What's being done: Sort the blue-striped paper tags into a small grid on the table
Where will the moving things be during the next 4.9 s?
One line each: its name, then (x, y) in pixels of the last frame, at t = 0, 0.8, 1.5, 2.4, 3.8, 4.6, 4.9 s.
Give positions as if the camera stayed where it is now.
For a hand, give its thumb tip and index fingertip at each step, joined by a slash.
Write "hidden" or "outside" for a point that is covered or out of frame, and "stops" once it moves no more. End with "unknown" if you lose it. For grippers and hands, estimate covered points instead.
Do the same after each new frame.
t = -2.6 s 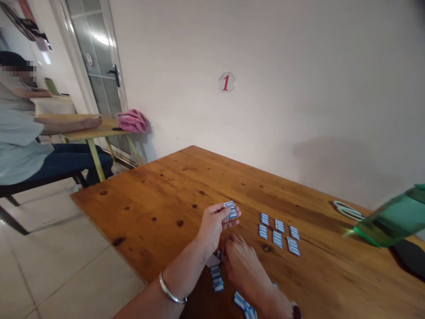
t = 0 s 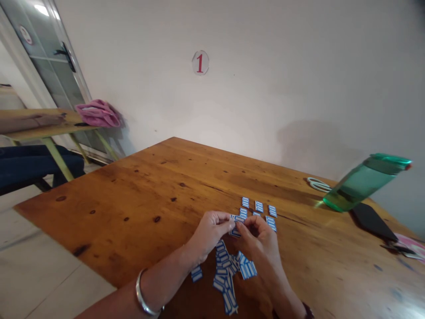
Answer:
stack of blue-striped paper tags: (234, 225) (236, 225) (236, 226) (236, 223) (208, 197) (206, 196) (212, 199)
loose pile of blue-striped tags: (226, 270) (226, 270) (226, 270) (226, 270) (221, 269) (215, 271) (215, 271)
left hand: (242, 224)/(244, 229) (241, 222)/(235, 223) (237, 219)/(235, 227) (241, 223)/(244, 226) (207, 196)/(208, 194) (205, 196)/(208, 193) (211, 200)/(213, 197)
right hand: (237, 221)/(242, 228) (239, 220)/(240, 225) (238, 221)/(239, 226) (237, 221)/(239, 227) (240, 256)/(216, 251) (239, 262)/(233, 256) (237, 261)/(232, 262)

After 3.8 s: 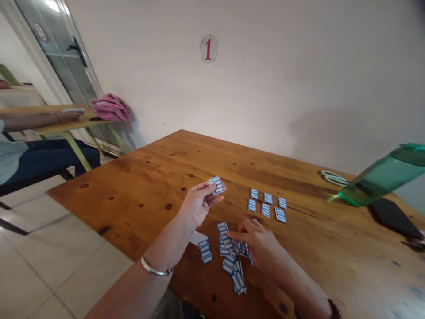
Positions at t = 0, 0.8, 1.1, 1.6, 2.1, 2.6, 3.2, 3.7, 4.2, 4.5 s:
stack of blue-striped paper tags: (216, 186) (215, 185) (220, 189) (230, 199) (237, 207) (243, 213) (245, 213) (246, 214) (249, 215) (250, 216)
blue-striped paper tag: hidden (242, 247) (242, 249) (238, 224) (246, 212) (246, 215) hidden hidden hidden hidden
left hand: (216, 186)/(217, 183) (214, 185)/(217, 182) (220, 189)/(222, 186) (234, 198)/(234, 197) (243, 206)/(244, 208) (251, 211)/(251, 213) (251, 211)/(245, 207) (249, 207)/(246, 216) (252, 209)/(248, 217) (252, 209)/(247, 217)
right hand: (248, 243)/(224, 238) (247, 248)/(241, 243) (245, 247)/(240, 248) (236, 221)/(240, 224) (248, 208)/(248, 216) (247, 209)/(250, 216) (247, 209)/(245, 210) (249, 209)/(248, 211) (253, 209)/(250, 213) (252, 210)/(251, 213)

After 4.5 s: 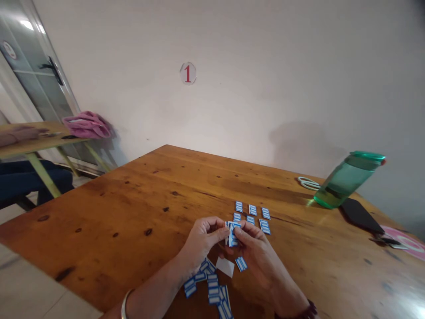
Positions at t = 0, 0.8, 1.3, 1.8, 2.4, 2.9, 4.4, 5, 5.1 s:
left hand: (233, 227)/(230, 235) (233, 230)/(229, 235) (225, 227)/(225, 228) (213, 221)/(219, 216) (215, 246)/(222, 222) (217, 252)/(222, 224) (223, 232)/(221, 233) (222, 231)/(224, 236) (223, 231)/(226, 236)
right hand: (235, 227)/(234, 231) (234, 227)/(234, 233) (227, 233)/(227, 232) (233, 232)/(234, 237) (236, 236)/(231, 239) (235, 237)/(229, 239) (235, 224)/(232, 236) (232, 234)/(230, 240) (231, 235)/(230, 240)

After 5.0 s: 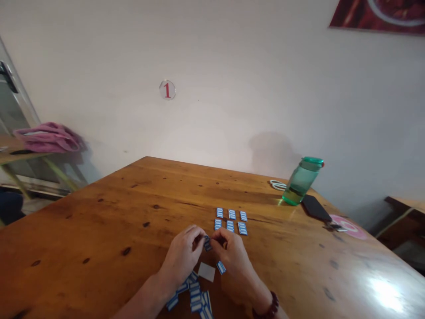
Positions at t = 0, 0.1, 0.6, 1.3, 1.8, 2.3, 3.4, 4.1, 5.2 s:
stack of blue-striped paper tags: (208, 243) (208, 242) (257, 231) (255, 228) stops
stack of blue-striped paper tags: hidden hidden hidden hidden hidden hidden (171, 299) (169, 292) (191, 244)
blue-striped paper tag: (222, 267) (222, 267) (222, 267) (222, 267) (222, 267) (222, 267) (212, 268) (199, 269) (199, 269)
left hand: (203, 239)/(205, 244) (204, 239)/(207, 243) (195, 226)/(200, 224) (193, 224)/(197, 224) (193, 226)/(198, 226) (191, 223)/(196, 223) outside/(167, 295) (166, 299)/(173, 284) (196, 243)/(200, 245)
right hand: (213, 241)/(211, 246) (212, 241)/(211, 247) (261, 229)/(266, 237) (260, 229)/(259, 234) (259, 229)/(257, 233) (260, 229)/(258, 231) outside/(207, 278) (208, 256)/(202, 246) (204, 243)/(200, 244)

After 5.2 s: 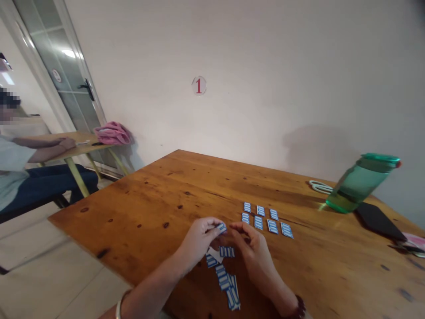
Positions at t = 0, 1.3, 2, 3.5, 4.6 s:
stack of blue-striped paper tags: (220, 228) (236, 218) (216, 211) (231, 222) (239, 227)
blue-striped paper tag: (227, 253) (227, 253) (227, 252) (242, 227) (241, 226)
left hand: (225, 228)/(229, 231) (241, 221)/(238, 222) (217, 209)/(219, 208) (236, 222)/(234, 220) (242, 226)/(238, 226)
right hand: (233, 230)/(228, 230) (240, 224)/(239, 228) (232, 251)/(226, 250) (243, 226)/(243, 229) (242, 224)/(247, 230)

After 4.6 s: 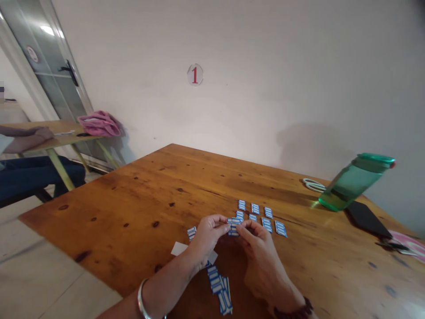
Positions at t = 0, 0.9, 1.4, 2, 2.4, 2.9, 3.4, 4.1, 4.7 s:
stack of blue-striped paper tags: (233, 227) (233, 227) (231, 225) (231, 228) (232, 229) (227, 222) (206, 205) (213, 209) (222, 218)
blue-striped paper tag: (212, 257) (212, 257) (212, 257) (212, 257) (212, 257) (212, 257) (209, 254) (230, 228) (235, 226)
left hand: (237, 227)/(233, 225) (238, 228)/(233, 227) (232, 224)/(229, 222) (232, 226)/(227, 225) (233, 228)/(230, 228) (229, 221)/(226, 223) (208, 203)/(203, 205) (215, 206)/(211, 209) (228, 216)/(224, 216)
right hand: (236, 224)/(241, 230) (234, 225)/(238, 231) (235, 225)/(240, 232) (235, 225)/(235, 231) (234, 224)/(234, 233) (234, 226)/(231, 234) (213, 263)/(211, 259) (231, 227)/(234, 230) (238, 224)/(241, 231)

